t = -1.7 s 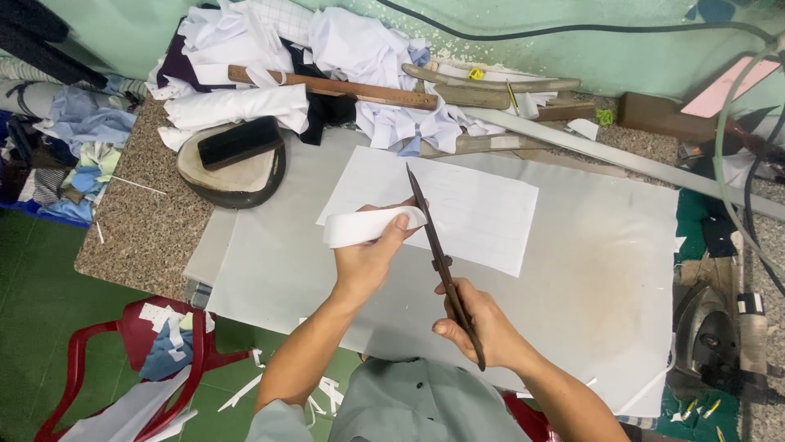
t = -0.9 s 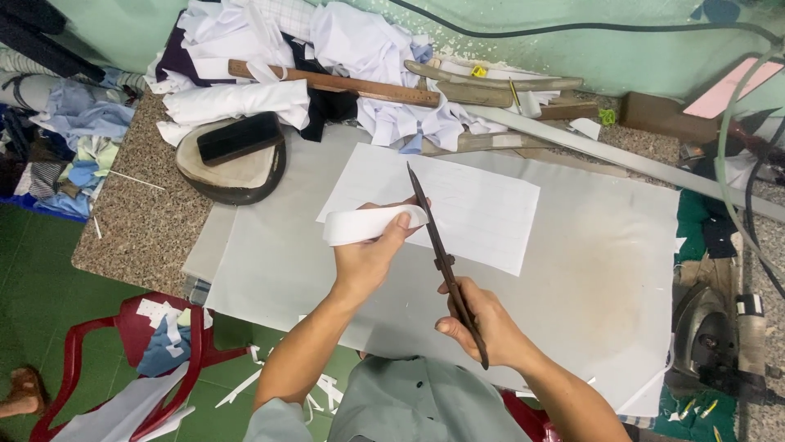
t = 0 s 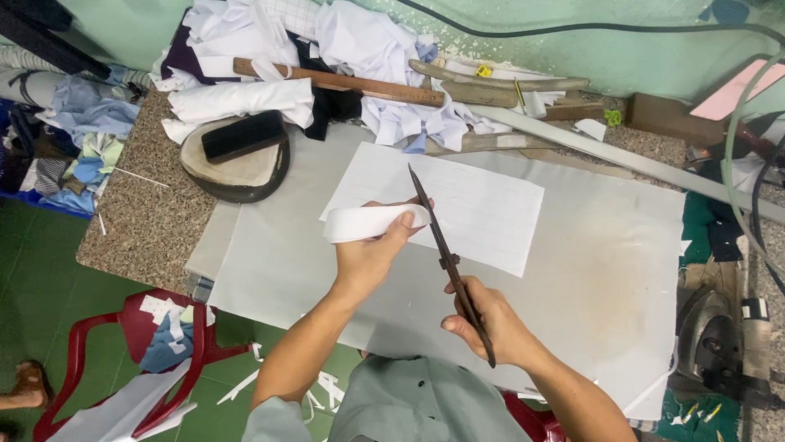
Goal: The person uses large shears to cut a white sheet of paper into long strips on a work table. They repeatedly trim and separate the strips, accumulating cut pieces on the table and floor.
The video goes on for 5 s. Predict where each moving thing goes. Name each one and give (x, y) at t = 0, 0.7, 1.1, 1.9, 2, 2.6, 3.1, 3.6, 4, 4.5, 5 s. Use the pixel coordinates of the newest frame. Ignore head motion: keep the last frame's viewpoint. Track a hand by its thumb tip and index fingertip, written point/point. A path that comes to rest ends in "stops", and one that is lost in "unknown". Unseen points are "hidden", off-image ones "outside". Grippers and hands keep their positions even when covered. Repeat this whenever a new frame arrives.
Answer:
large dark metal shears: (449, 262) (450, 261) (452, 262) (504, 204) (498, 208) (425, 270) stops
folded narrow white strip: (374, 222) (374, 222) (373, 223) (383, 261) (387, 258) (344, 231) stops
left hand: (408, 216)/(405, 215) (408, 217)/(403, 222) (408, 219)/(402, 223) (417, 259)/(422, 259) (413, 254)/(419, 258) (372, 220)/(376, 217) (372, 220)/(370, 222) (373, 217)/(371, 218) (375, 215)/(370, 224) (374, 217)/(370, 218) (373, 216)/(370, 216)
right hand: (444, 322)/(447, 297) (447, 321)/(450, 296) (450, 319)/(453, 297) (447, 266)/(464, 244) (445, 268)/(462, 244) (432, 329)/(417, 295) (423, 328)/(421, 302) (422, 325)/(424, 298) stops

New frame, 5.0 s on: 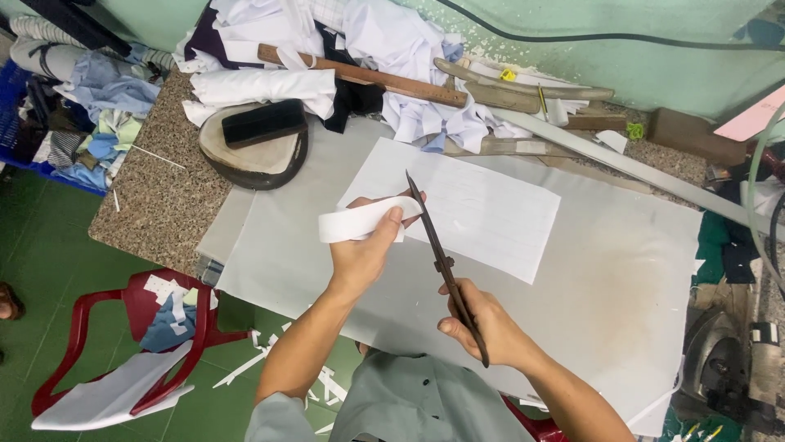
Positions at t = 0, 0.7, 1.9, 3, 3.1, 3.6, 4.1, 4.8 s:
large dark metal shears: (444, 265) (447, 262) (459, 331) (467, 337) (468, 330) (451, 340) (451, 398) (429, 385)
folded narrow white strip: (365, 220) (352, 210) (365, 286) (365, 284) (364, 283) (356, 278) stops
left hand: (396, 210)/(393, 211) (389, 204)/(386, 207) (401, 341)/(389, 316) (357, 266)/(340, 258) (358, 267)/(341, 257) (357, 288)/(341, 270) (392, 358)/(379, 323) (393, 349)/(382, 314)
right hand: (440, 323)/(440, 297) (443, 320)/(446, 295) (468, 367)/(480, 369) (459, 373)/(462, 372) (461, 366)/(463, 364) (447, 377)/(452, 376) (451, 441)/outside (420, 415)/(432, 424)

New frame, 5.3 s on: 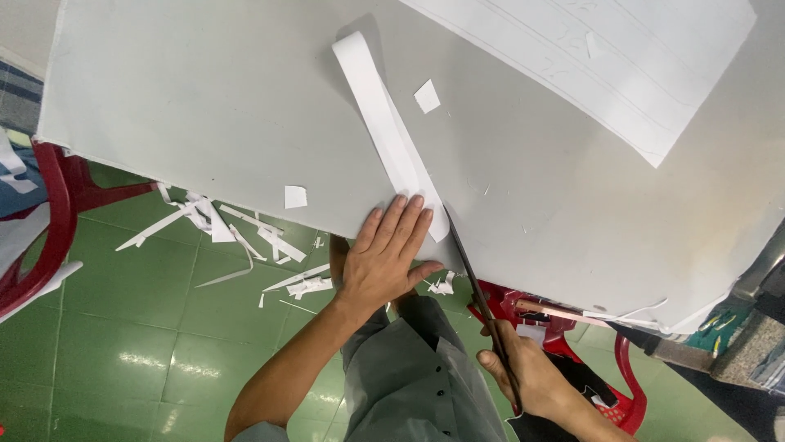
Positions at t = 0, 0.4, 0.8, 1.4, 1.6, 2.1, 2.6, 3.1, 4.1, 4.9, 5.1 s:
large dark metal shears: (482, 304) (482, 305) (514, 279) (579, 176) (582, 178) (696, 114) (615, 184) (637, 199) (604, 295) (597, 271) (595, 269)
folded narrow white strip: (390, 135) (389, 136) (393, 140) outside hidden hidden hidden hidden hidden hidden hidden
white sheet with pencil lines: (595, 41) (595, 41) (595, 41) (595, 41) (595, 41) outside (481, 101) (502, 107) (500, 147) (492, 146) (487, 146)
left hand: (446, 265)/(430, 208) (446, 265)/(430, 208) (396, 202)/(366, 157) unknown
right hand: (479, 354)/(484, 349) (479, 353)/(477, 344) (506, 341)/(520, 344) (539, 214)/(547, 227) (542, 212)/(546, 223) (660, 169)/(676, 162) (626, 235)/(631, 227) (652, 247)/(643, 250) (640, 345)/(607, 329) (630, 323)/(605, 305) (625, 321)/(607, 307)

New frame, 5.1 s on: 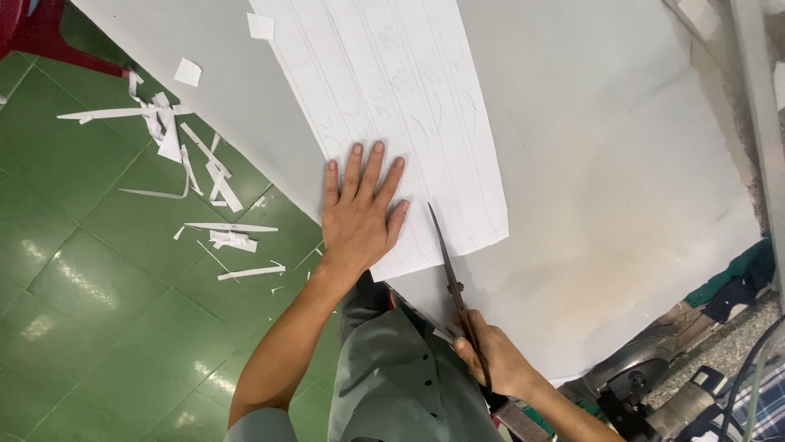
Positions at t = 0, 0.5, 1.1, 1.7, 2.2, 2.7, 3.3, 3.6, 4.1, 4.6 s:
large dark metal shears: (455, 289) (460, 288) (448, 253) (440, 219) (438, 217) (427, 185) (413, 145) (410, 140) (408, 135) (393, 92)
white sheet with pencil lines: (386, 115) (386, 115) (382, 101) (368, 67) (371, 69) (369, 64) (360, 55) (358, 47) (356, 40) (355, 33)
left hand: (408, 200)/(403, 157) (406, 199)/(391, 153) (408, 201)/(390, 154) (388, 166)/(372, 121) (376, 116)/(375, 69) (374, 118)/(359, 62) (369, 109)/(351, 53) outside outside outside
right hand: (454, 340)/(454, 331) (466, 342)/(457, 329) (449, 305)/(443, 294) (441, 271)/(446, 276) (439, 266)/(451, 279) (428, 234)/(437, 243) (417, 188)/(423, 206) (413, 184)/(423, 206) (403, 176)/(419, 200) (388, 134)/(401, 157)

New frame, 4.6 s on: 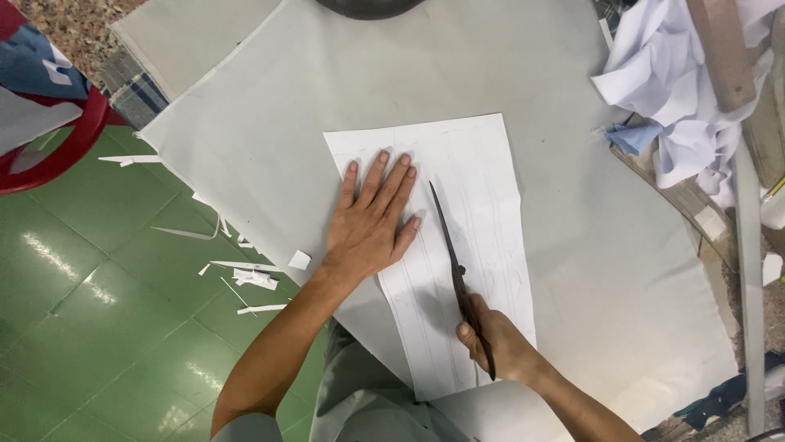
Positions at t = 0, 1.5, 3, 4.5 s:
large dark metal shears: (457, 271) (448, 219) (570, 359) (528, 401)
white sheet with pencil lines: (442, 252) (403, 263) (362, 255) (432, 260)
left hand: (420, 219)/(414, 167) (423, 222)/(408, 163) (435, 315)/(452, 280) (466, 290)/(452, 247)
right hand: (457, 326)/(458, 321) (448, 262)/(452, 272) (551, 399)/(548, 400) outside/(520, 430)

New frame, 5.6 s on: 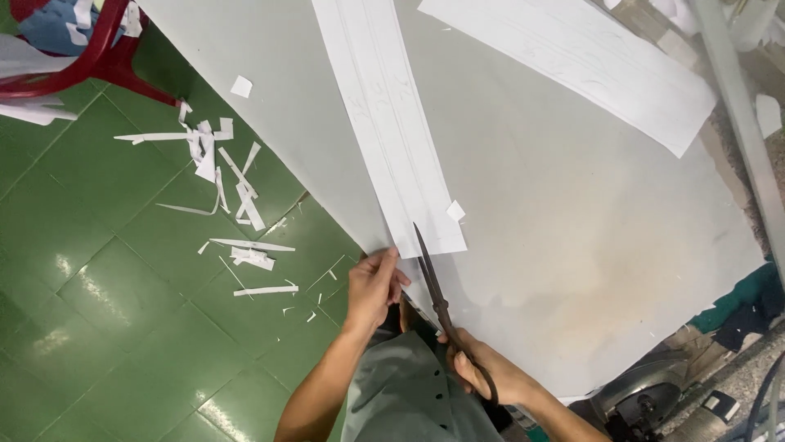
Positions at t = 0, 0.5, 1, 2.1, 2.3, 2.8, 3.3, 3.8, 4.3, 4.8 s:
large dark metal shears: (440, 306) (424, 299) (426, 295) (439, 299) (426, 272) (424, 273) (422, 267) (422, 268) (408, 234) (402, 214)
white sheet with pencil lines: (385, 110) (386, 125) (387, 126) (388, 127) (385, 110) (380, 104) (377, 99) (375, 97) (375, 93) (373, 91)
left hand: (394, 250)/(401, 254) (394, 240)/(398, 252) (395, 241)/(400, 251) (397, 242)/(402, 251) (396, 239)/(400, 247) (374, 187)/(357, 147) (376, 186)/(364, 146) (374, 184)/(363, 144) stops
right hand: (453, 354)/(433, 344) (423, 348)/(414, 332) (425, 343)/(418, 333) (447, 347)/(436, 339) (431, 311)/(432, 324) (424, 320)/(423, 314) (421, 313)/(422, 310) (420, 311)/(426, 321) (403, 279)/(409, 277) (399, 255)/(404, 260)

